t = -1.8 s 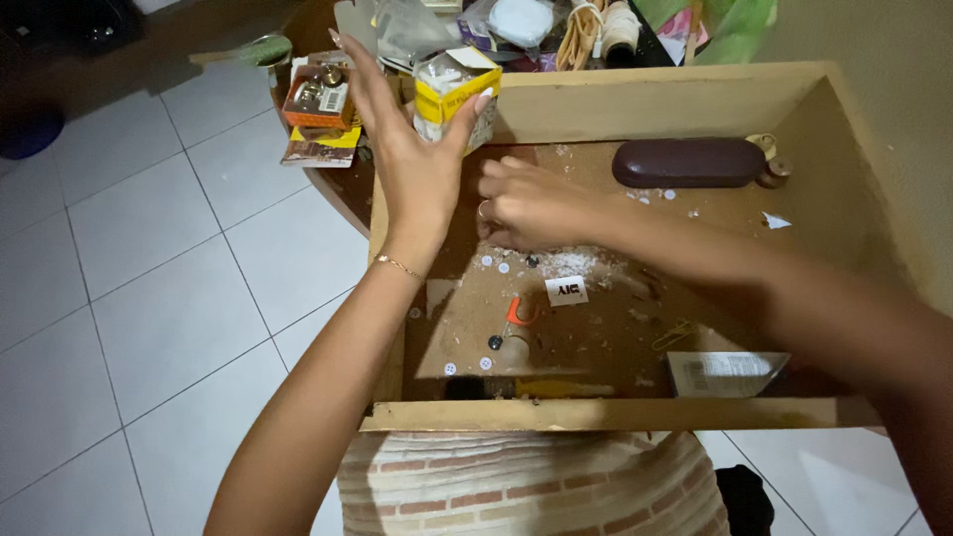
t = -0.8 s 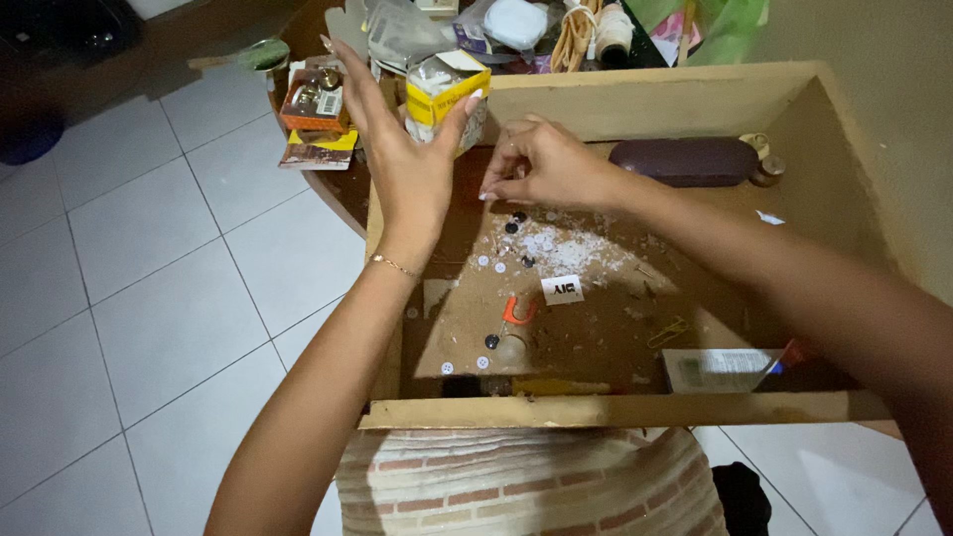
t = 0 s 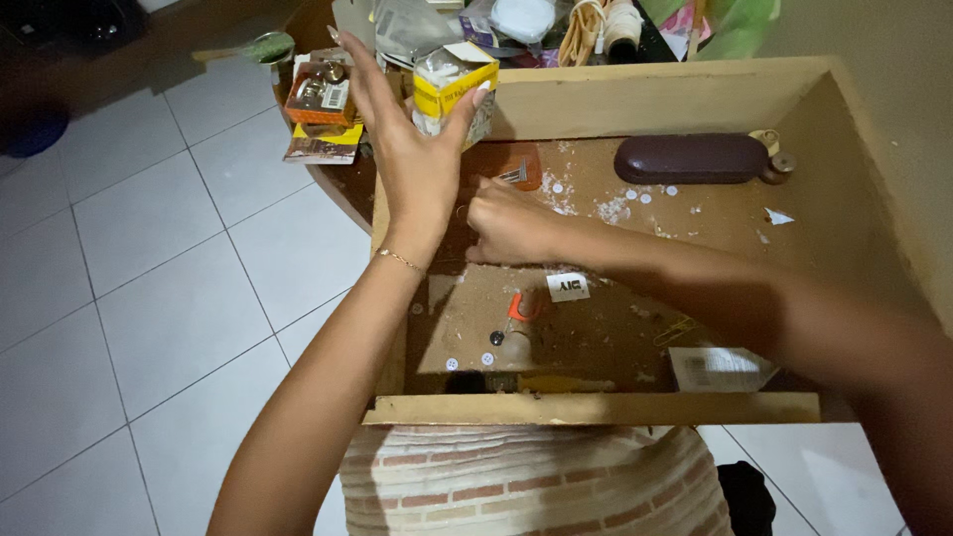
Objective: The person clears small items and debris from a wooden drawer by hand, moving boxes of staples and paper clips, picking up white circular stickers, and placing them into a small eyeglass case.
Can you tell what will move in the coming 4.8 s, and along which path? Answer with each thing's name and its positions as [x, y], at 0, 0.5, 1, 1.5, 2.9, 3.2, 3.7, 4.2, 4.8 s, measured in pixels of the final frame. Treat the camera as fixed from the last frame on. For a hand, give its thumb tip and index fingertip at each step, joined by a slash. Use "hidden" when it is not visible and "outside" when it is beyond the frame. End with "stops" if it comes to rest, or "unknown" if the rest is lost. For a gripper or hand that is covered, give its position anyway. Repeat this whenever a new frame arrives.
small yellow and white cardboard box: [454, 94] [450, 94] [441, 92] [432, 90] [525, 121] [609, 161] [698, 96] [720, 100] [707, 112]
yellow cardboard box lid with grey underside: [353, 18] [348, 20] [337, 17] [325, 16] [446, 21] [570, 32] [499, 23] [582, 79] [586, 123]
left hand: [480, 93]/[338, 32] [476, 95]/[333, 36] [468, 90]/[323, 35] [460, 88]/[317, 39] [542, 141]/[440, 37] [614, 200]/[546, 66] [491, 80]/[479, 29] [575, 150]/[565, 87] [571, 169]/[580, 124]
right hand: [476, 261]/[493, 238] [480, 223]/[485, 212] [512, 152]/[513, 129] [452, 201]/[423, 196] [631, 192]/[629, 133] [618, 208]/[617, 107] [716, 129]/[733, 62] [722, 135]/[747, 85] [709, 147]/[741, 89]

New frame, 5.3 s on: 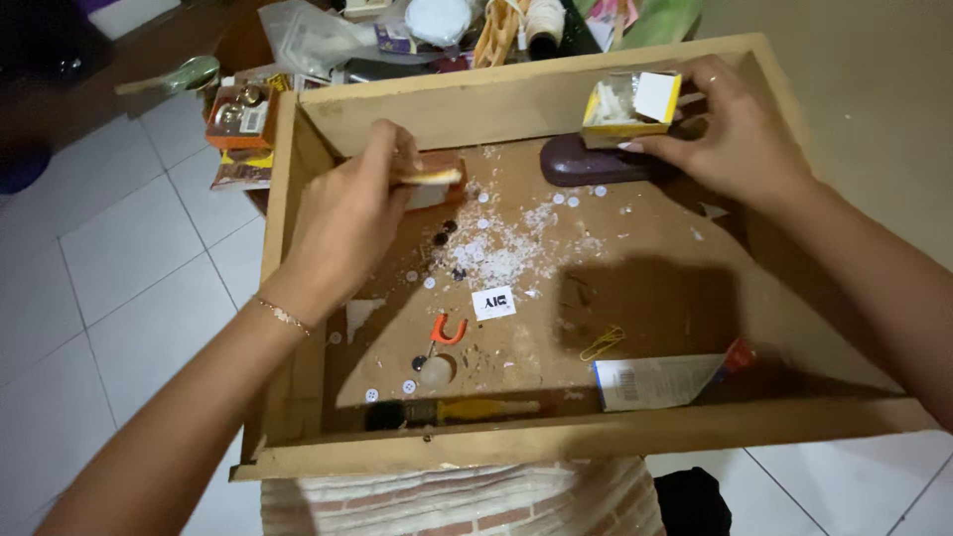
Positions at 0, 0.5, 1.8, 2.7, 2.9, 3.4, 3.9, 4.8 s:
small yellow and white cardboard box: [630, 110] [627, 115] [504, 109] [521, 160] [522, 161] [492, 209] [485, 249] [476, 243]
yellow cardboard box lid with grey underside: [427, 182] [354, 200] [356, 197] [373, 153] [377, 143] [456, 143] [415, 169] [455, 247]
left hand: [406, 186]/[400, 152] [312, 191]/[331, 150] [350, 214]/[331, 179] [378, 200]/[364, 185] [366, 171]/[357, 155] [421, 206]/[421, 169] [381, 217]/[384, 202] [382, 152]/[389, 135]
right hand: [639, 149]/[669, 80] [634, 152]/[663, 96] [516, 132]/[529, 85] [544, 189]/[543, 136] [544, 190]/[543, 134] [519, 232]/[490, 143] [515, 287]/[471, 208] [514, 280]/[474, 141]

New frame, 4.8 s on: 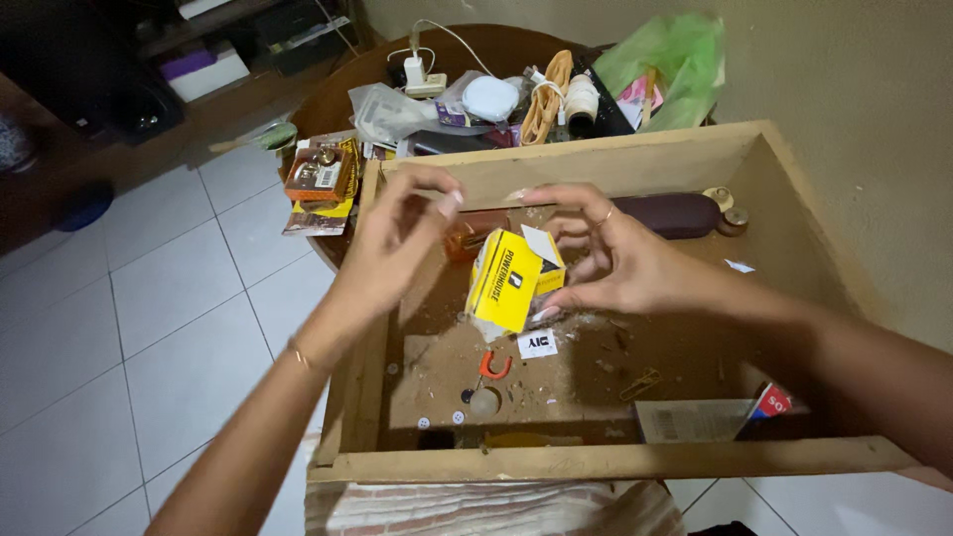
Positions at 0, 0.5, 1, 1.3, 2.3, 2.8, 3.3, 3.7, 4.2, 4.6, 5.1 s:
small yellow and white cardboard box: [524, 277] [523, 279] [511, 274] [510, 276] [515, 270] [512, 264] [509, 265] [509, 265] [508, 269] [501, 277] [507, 279]
yellow cardboard box lid with grey underside: [506, 280] [517, 256] [469, 206] [505, 237] [512, 257] [515, 261] [512, 265] [514, 266] [517, 275] [499, 273] [509, 277]
left hand: [458, 204]/[459, 191] [498, 307]/[513, 253] [463, 244]/[443, 186] [494, 279]/[497, 234] [493, 273]/[510, 228] [491, 288]/[524, 245] [496, 286]/[486, 251] [490, 288]/[484, 258] [494, 300]/[491, 269] [516, 278]/[489, 212] [495, 299]/[494, 249]
right hand: [554, 309]/[527, 198] [554, 301]/[529, 192] [553, 280]/[550, 209] [557, 281]/[554, 216] [540, 293]/[525, 198] [555, 286]/[559, 219] [552, 284]/[556, 210] [551, 288]/[554, 212] [549, 288]/[545, 214] [550, 303]/[515, 275] [547, 295]/[526, 250]

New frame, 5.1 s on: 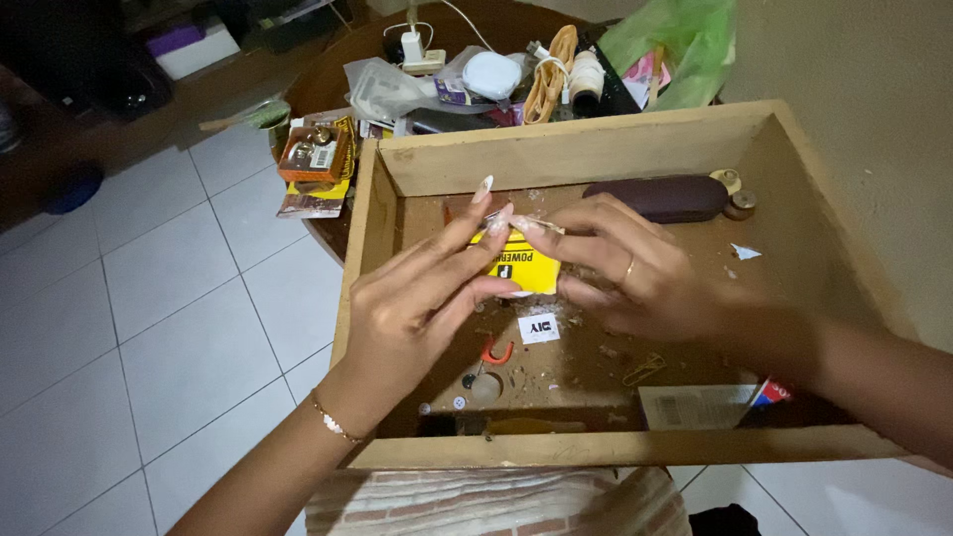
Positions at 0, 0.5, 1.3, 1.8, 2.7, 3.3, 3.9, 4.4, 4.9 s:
small yellow and white cardboard box: [515, 265] [513, 254] [506, 247] [489, 291] [519, 334] [517, 298] [499, 300] [503, 302] [502, 281]
yellow cardboard box lid with grey underside: [517, 264] [513, 241] [506, 247] [491, 299] [515, 344] [518, 307] [497, 299] [499, 302] [503, 267]
left hand: [503, 286]/[502, 234] [521, 310]/[520, 210] [466, 259]/[476, 206] [476, 298]/[491, 272] [485, 331]/[517, 312] [476, 305]/[498, 261] [499, 304]/[500, 265] [462, 274]/[481, 268] [462, 236]/[456, 223]
right hand: [555, 282]/[535, 235] [536, 280]/[526, 214] [550, 258]/[527, 178] [529, 283]/[519, 251] [547, 307]/[563, 337] [546, 274]/[508, 257] [545, 270]/[509, 305] [524, 302]/[493, 268] [514, 238]/[486, 248]

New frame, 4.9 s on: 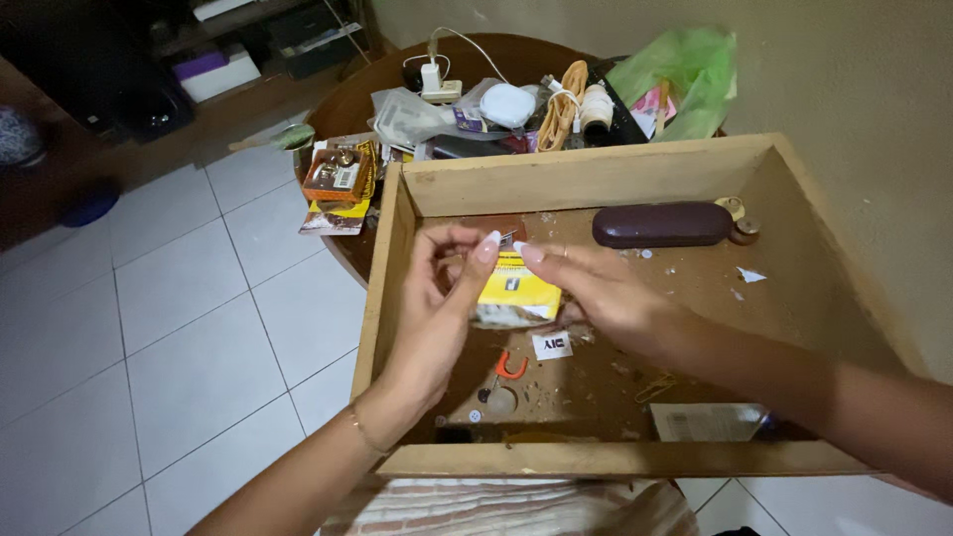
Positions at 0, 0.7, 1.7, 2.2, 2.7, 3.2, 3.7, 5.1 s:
small yellow and white cardboard box: [515, 298] [500, 291] [347, 241] [383, 220] [374, 211] [356, 212] stops
yellow cardboard box lid with grey underside: [517, 284] [500, 283] [348, 231] [382, 211] [374, 203] [357, 209] stops
large yellow paper clip: [652, 390] [652, 390] [652, 390] [652, 390] [652, 390] [652, 390] [652, 390] [556, 229]
left hand: [487, 251]/[480, 239] [472, 274]/[481, 251] [338, 254]/[316, 229] [390, 239]/[354, 204] [369, 215]/[332, 176] [494, 249]/[479, 197] [504, 247]/[485, 202] [548, 175]/[578, 239]
right hand: [535, 255]/[506, 264] [521, 250]/[508, 267] [464, 170]/[462, 181] [515, 209]/[520, 218] [648, 260]/[649, 223] [698, 258]/[681, 211] [663, 275]/[655, 249] [602, 232]/[594, 214]

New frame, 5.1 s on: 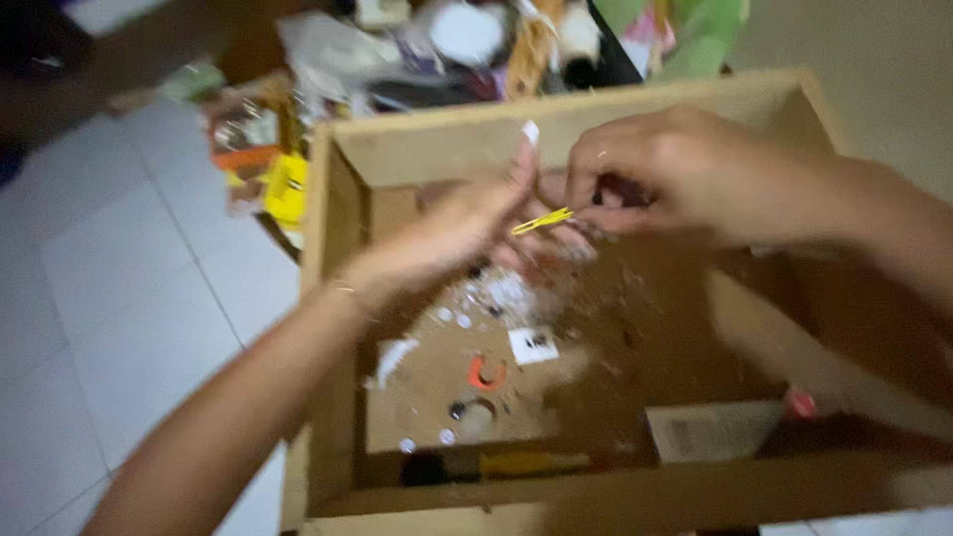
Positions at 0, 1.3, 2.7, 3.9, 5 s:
large yellow paper clip: [542, 222] [472, 233] stops
left hand: [529, 156]/[570, 234] [451, 147]/[436, 156] [453, 146]/[434, 148] [607, 365]/[636, 332] [416, 240]/[409, 209]
right hand: [603, 231]/[592, 206] [710, 229]/[697, 223] [595, 245]/[583, 226] [663, 374]/[657, 345] [525, 190]/[535, 180]

